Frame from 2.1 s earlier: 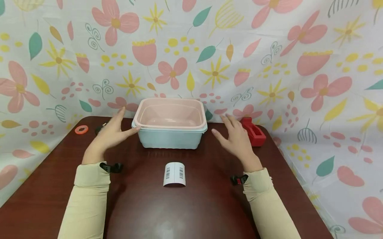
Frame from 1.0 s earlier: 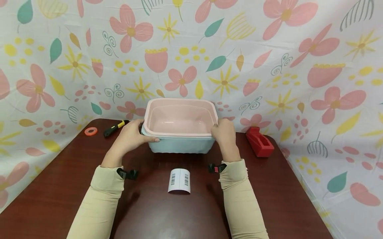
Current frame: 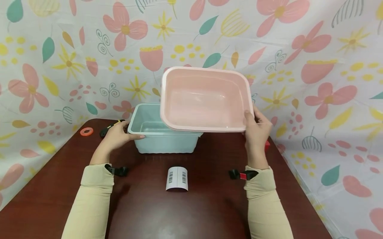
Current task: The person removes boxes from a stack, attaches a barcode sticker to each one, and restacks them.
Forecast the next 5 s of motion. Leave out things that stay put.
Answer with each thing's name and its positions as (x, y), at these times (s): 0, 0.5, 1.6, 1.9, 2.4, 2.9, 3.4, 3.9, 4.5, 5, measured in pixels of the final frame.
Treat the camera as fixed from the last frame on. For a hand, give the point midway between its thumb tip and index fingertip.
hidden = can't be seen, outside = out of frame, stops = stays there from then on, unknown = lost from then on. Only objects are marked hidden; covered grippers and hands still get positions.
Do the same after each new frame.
light blue plastic box: (163, 135) (160, 128) (157, 128) stops
pink plastic box: (206, 100) (235, 110) (227, 134) stops
white barcode sticker: (171, 177) (171, 177) (171, 177) (171, 177) (171, 177) (171, 177) (171, 177) (173, 186) (175, 182) (177, 184)
left hand: (146, 128) (137, 127) (134, 128) (136, 130) (135, 130) (140, 143) (178, 168) (179, 172) (181, 171) (182, 176)
right hand: (254, 106) (277, 116) (264, 132) (266, 132) (270, 129) (232, 130) (188, 165) (185, 170) (186, 169) (185, 172)

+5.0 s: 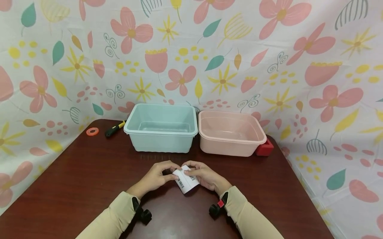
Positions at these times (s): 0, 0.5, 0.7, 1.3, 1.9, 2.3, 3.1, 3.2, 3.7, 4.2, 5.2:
white sticker backing sheet: (186, 180) (187, 180) (187, 180) (186, 176) (186, 175) (190, 171) (205, 173) (204, 178) (184, 196) (163, 179) (163, 179)
white barcode sticker: (181, 182) (181, 183) (181, 183) (180, 178) (180, 178) (183, 173) (179, 164) (177, 164) (174, 160) (171, 158) (164, 149)
white barcode sticker: (192, 177) (193, 178) (193, 178) (192, 175) (192, 175) (195, 171) (213, 174) (211, 178) (189, 191) (168, 176) (168, 176)
left hand: (186, 174) (186, 175) (186, 174) (184, 172) (183, 171) (182, 168) (176, 160) (175, 159) (173, 157) (171, 155) (162, 144)
right hand: (189, 171) (188, 171) (188, 171) (190, 168) (190, 167) (194, 164) (213, 167) (212, 171) (186, 181) (185, 161) (178, 148)

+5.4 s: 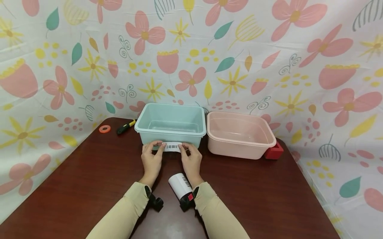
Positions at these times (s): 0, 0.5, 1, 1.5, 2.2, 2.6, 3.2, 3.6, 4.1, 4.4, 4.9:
white barcode sticker: (172, 147) (171, 144) (171, 142) (170, 141) stops
left hand: (170, 143) (169, 140) (169, 139) (169, 138) (169, 136) (169, 136) (169, 136) (169, 136) (168, 137) (168, 139) (177, 157)

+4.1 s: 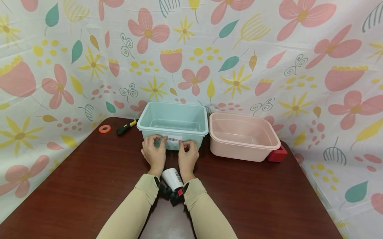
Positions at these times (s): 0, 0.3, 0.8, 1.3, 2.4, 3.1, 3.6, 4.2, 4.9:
white sticker backing sheet: (173, 179) (173, 179) (173, 179) (176, 181) (187, 187) (188, 182) (191, 186) (191, 185) (193, 179)
white barcode sticker: (178, 177) (178, 177) (178, 177) (181, 178) (192, 185) (194, 183) (196, 185) (198, 184) (199, 176)
left hand: (170, 138) (170, 140) (179, 158) (182, 168) (189, 177) (192, 173) stops
right hand: (187, 144) (188, 146) (191, 151) (189, 161) (196, 172) (195, 173) (192, 177) (195, 175) (200, 170)

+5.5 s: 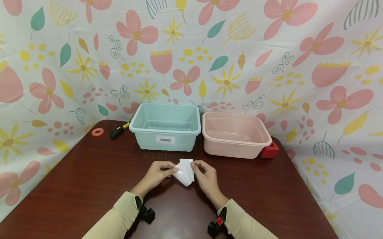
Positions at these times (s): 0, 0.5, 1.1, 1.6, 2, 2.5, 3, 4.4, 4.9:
white sticker backing sheet: (183, 173) (181, 172) (179, 170) (177, 166) (172, 162) (163, 156) (156, 159) stops
white barcode sticker: (190, 169) (190, 168) (190, 166) (191, 163) (190, 161) (188, 161) (186, 162) (192, 174) (197, 175)
left hand: (185, 170) (182, 168) (181, 166) (178, 163) (174, 158) (162, 153) (155, 151) (188, 165) (193, 169)
right hand: (197, 164) (199, 164) (200, 163) (201, 163) (201, 163) (201, 163) (198, 163) (208, 171) (212, 171)

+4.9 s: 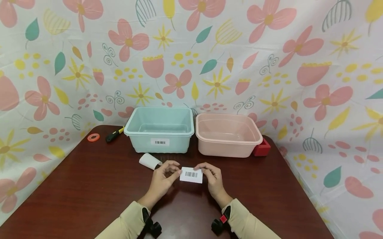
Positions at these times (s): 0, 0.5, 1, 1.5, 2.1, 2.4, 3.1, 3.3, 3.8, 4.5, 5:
white barcode sticker: (191, 175) (201, 174) (214, 168) (220, 161) (224, 156) (224, 154) (225, 153) (225, 153) (225, 152) (223, 150) (220, 150)
left hand: (187, 169) (199, 170) (211, 167) (219, 159) (224, 153) (224, 153) (225, 152) (225, 152) (224, 151) stops
right hand: (205, 170) (213, 168) (225, 168) (233, 160) (239, 155) (238, 153) (239, 152) (239, 152) (239, 151) (237, 152) (228, 153)

